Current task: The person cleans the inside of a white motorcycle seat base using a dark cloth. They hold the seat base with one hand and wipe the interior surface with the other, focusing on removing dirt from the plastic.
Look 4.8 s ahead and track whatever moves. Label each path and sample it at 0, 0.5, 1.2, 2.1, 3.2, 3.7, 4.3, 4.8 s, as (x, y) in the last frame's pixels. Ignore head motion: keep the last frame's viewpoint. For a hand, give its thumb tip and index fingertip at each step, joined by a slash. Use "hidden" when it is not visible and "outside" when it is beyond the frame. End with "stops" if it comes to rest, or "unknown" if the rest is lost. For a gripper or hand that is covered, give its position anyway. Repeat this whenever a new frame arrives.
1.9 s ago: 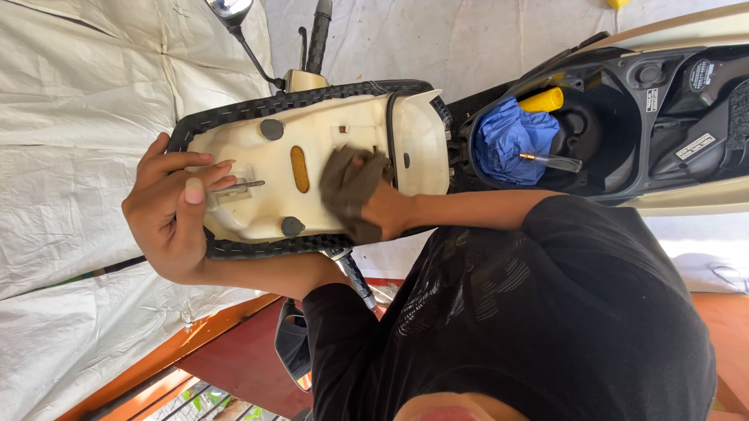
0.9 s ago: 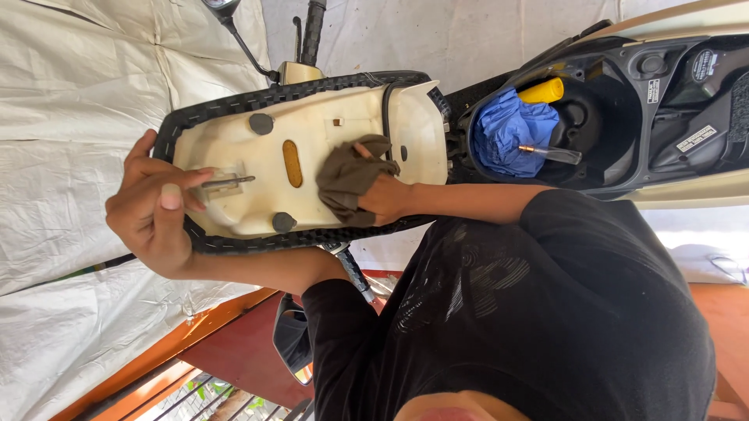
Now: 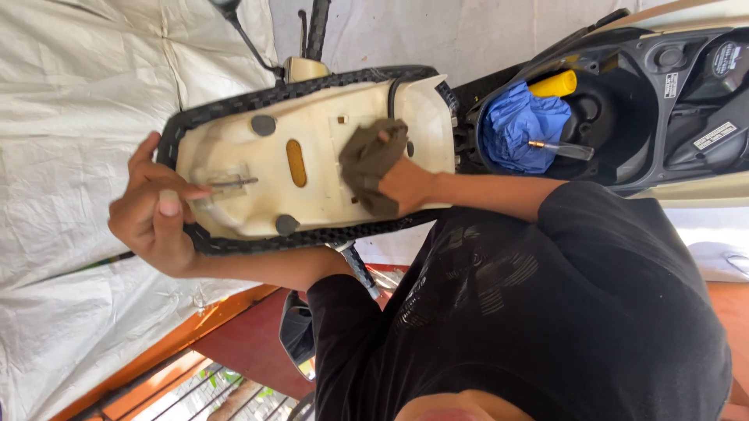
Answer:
dark brown cloth: (372, 164) (372, 162) (373, 173) (379, 140) (373, 148) (373, 170) (374, 168) (363, 157)
motorcycle seat with white base: (298, 163) (299, 158) (298, 165) (290, 160) (239, 170) (229, 160) (235, 174) (255, 181)
left hand: (169, 197)/(196, 191) (170, 200)/(197, 190) (174, 207)/(199, 200) (166, 194)/(195, 194) (173, 190)/(188, 192) (179, 215)/(184, 214) (181, 218)/(187, 222) (170, 214)/(191, 216)
right hand: (378, 213)/(358, 183) (378, 208)/(351, 180) (402, 220)/(355, 198) (376, 179)/(357, 144) (364, 193)/(365, 163) (368, 218)/(346, 183) (366, 198)/(355, 156) (354, 181)/(341, 148)

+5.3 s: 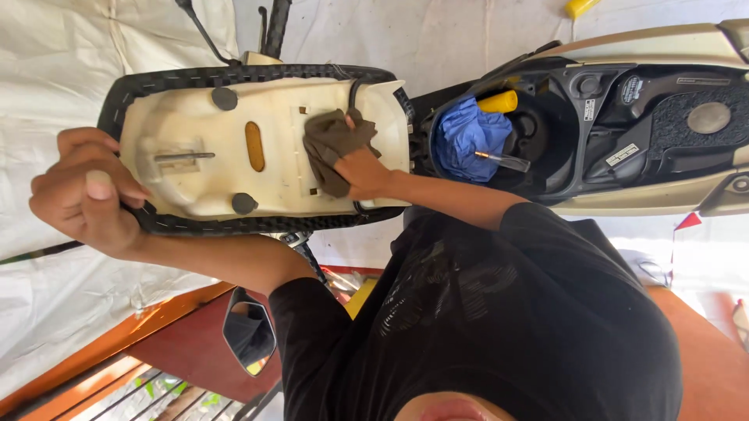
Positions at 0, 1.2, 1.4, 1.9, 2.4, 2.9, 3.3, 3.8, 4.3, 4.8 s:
dark brown cloth: (335, 147) (340, 146) (345, 151) (352, 151) (356, 159) (346, 164) (332, 156) (339, 135) (332, 130) (335, 160)
motorcycle seat with white base: (252, 147) (216, 146) (212, 147) (218, 153) (207, 165) (206, 169) (206, 170) (208, 163) (213, 150) (216, 157)
left hand: (96, 182)/(132, 186) (94, 189)/(139, 186) (100, 204)/(140, 196) (100, 205)/(144, 193) (92, 201)/(140, 189) (79, 202)/(131, 190) (77, 203)/(132, 186) (80, 202)/(132, 183) (82, 195)/(129, 174) (86, 194)/(133, 174)
right hand: (327, 185)/(310, 141) (330, 180)/(318, 143) (334, 192)/(320, 152) (345, 188)/(329, 152) (352, 191)/(335, 161) (351, 195)/(326, 163) (326, 186)/(309, 154) (350, 178)/(359, 163) (340, 172)/(320, 128) (334, 194)/(311, 161)

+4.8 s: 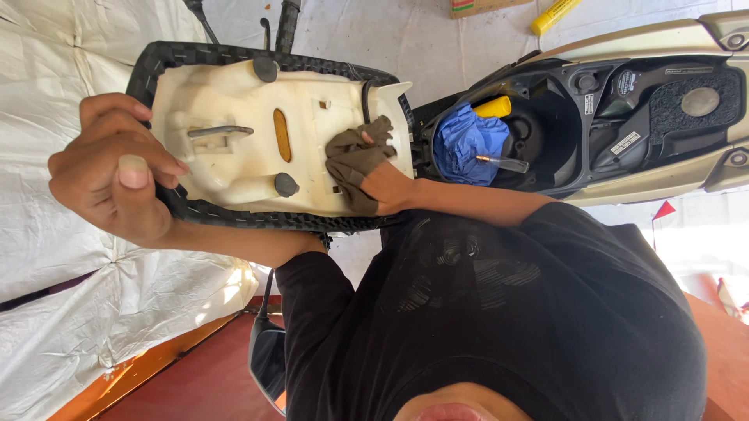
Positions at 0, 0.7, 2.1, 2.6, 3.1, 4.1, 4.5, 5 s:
dark brown cloth: (356, 160) (358, 149) (374, 126) (379, 116) (378, 116) (379, 115) (375, 123) (360, 165)
motorcycle seat with white base: (273, 137) (276, 136) (281, 128) (287, 123) (281, 125) (276, 125) stops
left hand: (135, 172)/(172, 160) (139, 173)/(179, 165) (117, 195)/(155, 182) (150, 178)/(186, 169) (153, 169)/(189, 155) (149, 196)/(187, 167) (142, 186)/(182, 165) (132, 202)/(175, 170)
right hand: (354, 196)/(332, 161) (365, 191)/(344, 145) (379, 157)/(380, 139) (360, 144)/(356, 108) (365, 142)/(361, 114) (366, 140)/(363, 111) (363, 152)/(359, 121) (367, 212)/(343, 177)

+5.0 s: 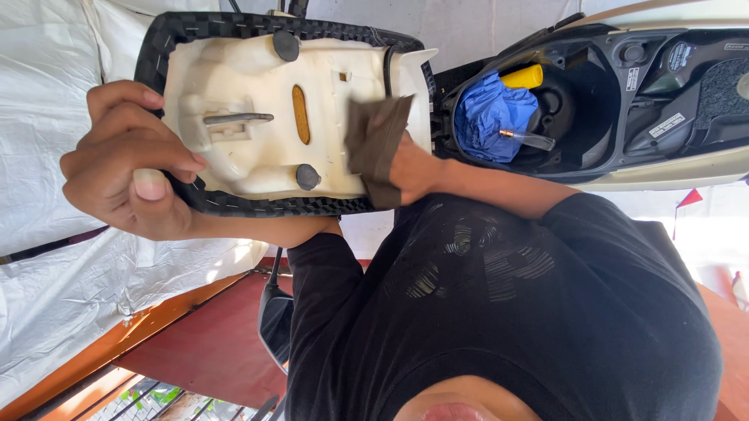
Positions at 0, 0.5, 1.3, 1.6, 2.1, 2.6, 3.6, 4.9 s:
dark brown cloth: (376, 147) (376, 146) (381, 131) (378, 141) (378, 137) (373, 157) (371, 157) (377, 144)
left hand: (145, 197)/(187, 158) (145, 193)/(187, 158) (146, 190)/(181, 164) (145, 192)/(182, 165) (143, 195)/(183, 165) (146, 197)/(184, 166) (134, 193)/(176, 168) (137, 196)/(178, 167)
right hand: (380, 196)/(357, 159) (372, 190)/(356, 163) (372, 165)/(359, 128) (380, 173)/(365, 146) (381, 176)/(361, 139) (375, 201)/(353, 173) (374, 202)/(351, 172) (372, 185)/(358, 147)

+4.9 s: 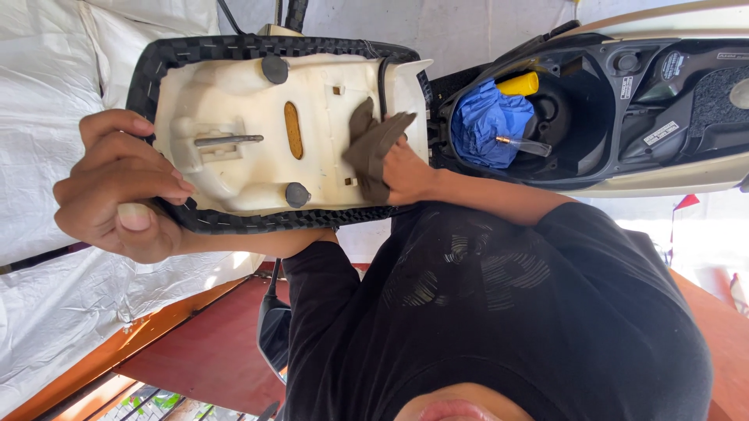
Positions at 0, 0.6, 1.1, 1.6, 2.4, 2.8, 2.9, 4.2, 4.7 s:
dark brown cloth: (373, 150) (370, 145) (372, 154) (370, 158) (376, 134) (373, 138) (368, 158) (372, 109) (356, 131)
right hand: (369, 190)/(355, 152) (368, 178)/(353, 143) (367, 199)/(349, 168) (378, 198)/(358, 176) (371, 177)/(364, 154) (369, 181)/(357, 152) (381, 209)/(355, 181) (363, 157)/(354, 105) (360, 180)/(354, 147)

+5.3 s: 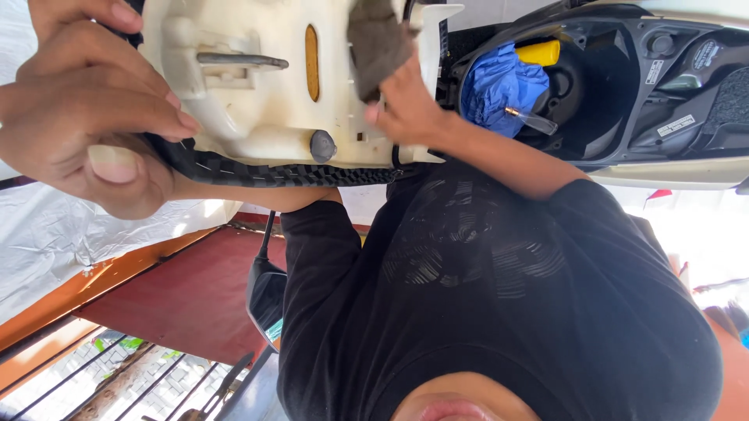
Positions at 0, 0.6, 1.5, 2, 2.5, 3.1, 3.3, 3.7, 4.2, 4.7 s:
dark brown cloth: (378, 44) (355, 49) (367, 120) (377, 90) (390, 74) (384, 83) (383, 87) (385, 90) (395, 82) (402, 76)
motorcycle seat with white base: (296, 68) (293, 71) (293, 68) (295, 64) (298, 65) (316, 54) (312, 55) (308, 60) (354, 51) (374, 29)
left hand: (121, 158)/(177, 119) (106, 133)/(165, 107) (108, 158)/(169, 105) (102, 147)/(157, 98) (101, 154)/(161, 100) (91, 123)/(154, 77) (83, 121)/(145, 82) (75, 133)/(143, 90) (136, 121)/(185, 69) (287, 135)/(270, 97)
right hand: (369, 107)/(367, 89) (347, 91)/(374, 72) (373, 190)/(348, 141) (370, 139)/(371, 104) (377, 127)/(374, 71) (377, 142)/(416, 138) (368, 164)/(389, 119) (378, 168)/(363, 101) (381, 138)/(376, 83) (387, 145)/(391, 87)

